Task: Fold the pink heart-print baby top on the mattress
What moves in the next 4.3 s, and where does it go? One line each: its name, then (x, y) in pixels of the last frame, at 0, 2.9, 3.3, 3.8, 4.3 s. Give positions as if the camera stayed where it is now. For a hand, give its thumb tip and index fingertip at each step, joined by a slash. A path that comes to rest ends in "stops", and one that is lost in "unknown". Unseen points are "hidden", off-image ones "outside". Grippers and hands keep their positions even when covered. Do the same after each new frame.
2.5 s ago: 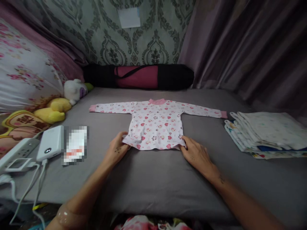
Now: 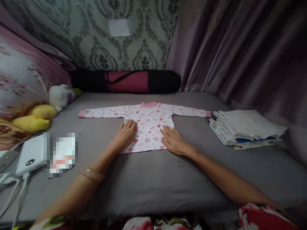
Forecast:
left hand: (136, 129)/(137, 123) (171, 131)/(168, 124) (167, 109)/(169, 110) (174, 114)/(171, 108) (176, 115)/(173, 107)

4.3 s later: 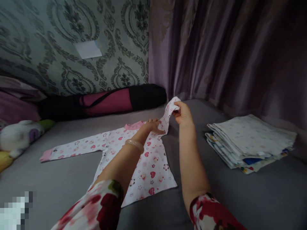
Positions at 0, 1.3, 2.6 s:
left hand: (165, 134)/(161, 123) (128, 127)/(127, 128) (113, 135)/(110, 131)
right hand: (174, 104)/(177, 103) (157, 106)/(153, 109) (144, 128)/(150, 121)

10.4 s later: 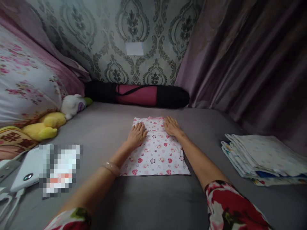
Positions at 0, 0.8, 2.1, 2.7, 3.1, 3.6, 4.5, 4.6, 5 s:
left hand: (146, 131)/(143, 124) (147, 133)/(144, 126) (142, 133)/(142, 124) (138, 132)/(137, 121) (136, 132)/(133, 120) (143, 130)/(141, 124) (143, 131)/(142, 126) (143, 132)/(142, 126) (135, 141)/(130, 130)
right hand: (165, 124)/(165, 119) (158, 124)/(160, 119) (142, 124)/(143, 119) (138, 124)/(139, 120) (134, 125)/(132, 120) (145, 124)/(145, 120) (162, 126)/(164, 121) (162, 127)/(164, 122) (171, 148)/(170, 138)

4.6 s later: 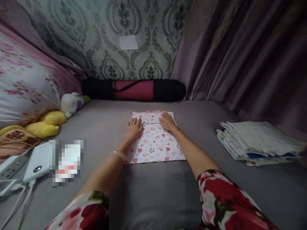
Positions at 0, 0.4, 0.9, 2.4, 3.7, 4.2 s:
pink heart-print baby top: (153, 137) (153, 137) (152, 138) (152, 130) (153, 121) (152, 120)
left hand: (142, 124)/(141, 119) (135, 133)/(130, 124) (125, 154)/(121, 142) (123, 137)/(122, 140) (133, 110)/(131, 112) (133, 128)/(129, 131)
right hand: (160, 120)/(162, 115) (169, 138)/(168, 129) (184, 162)/(177, 156) (185, 145)/(182, 146) (172, 111)/(174, 115) (174, 126)/(176, 129)

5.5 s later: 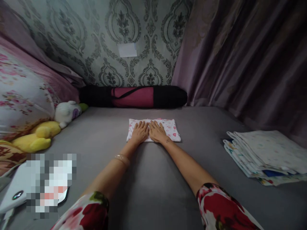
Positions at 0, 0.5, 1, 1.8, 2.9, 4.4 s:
left hand: (148, 129)/(148, 123) (146, 127)/(141, 122) (137, 128)/(134, 123) (150, 125)/(149, 119) (145, 125)/(140, 121) (133, 123)/(134, 123)
right hand: (150, 130)/(149, 123) (162, 128)/(164, 122) (169, 127)/(170, 122) (153, 126)/(153, 120) (159, 124)/(163, 119) (158, 125)/(160, 120)

